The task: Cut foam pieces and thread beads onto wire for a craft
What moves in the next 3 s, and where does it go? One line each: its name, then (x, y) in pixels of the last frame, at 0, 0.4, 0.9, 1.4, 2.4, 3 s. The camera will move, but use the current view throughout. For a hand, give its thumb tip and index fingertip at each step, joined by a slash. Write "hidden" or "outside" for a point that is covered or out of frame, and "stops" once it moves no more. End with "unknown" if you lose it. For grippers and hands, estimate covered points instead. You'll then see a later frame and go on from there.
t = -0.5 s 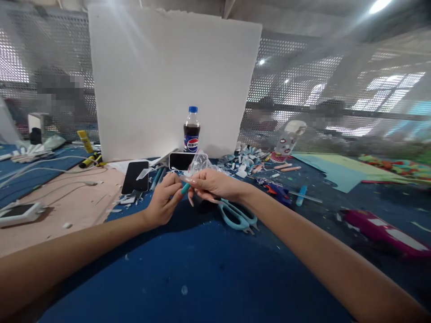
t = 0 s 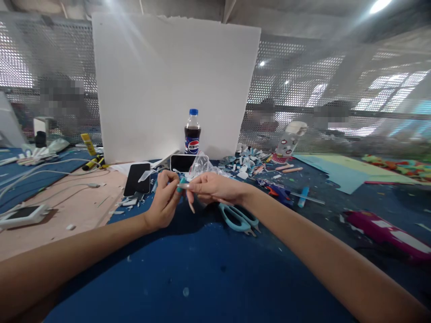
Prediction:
small teal foam piece: (181, 186) (181, 179) (184, 182) (186, 183) (181, 178) (190, 188)
left hand: (179, 186)/(182, 194) (181, 180)/(183, 190) (183, 184)/(182, 193) (184, 186)/(182, 194) (180, 179)/(182, 189) (187, 188)/(188, 175)
right hand: (185, 185)/(192, 203) (196, 162)/(192, 172) (202, 156)/(188, 162) (202, 156)/(185, 162) (201, 157)/(185, 172) (188, 183)/(192, 193)

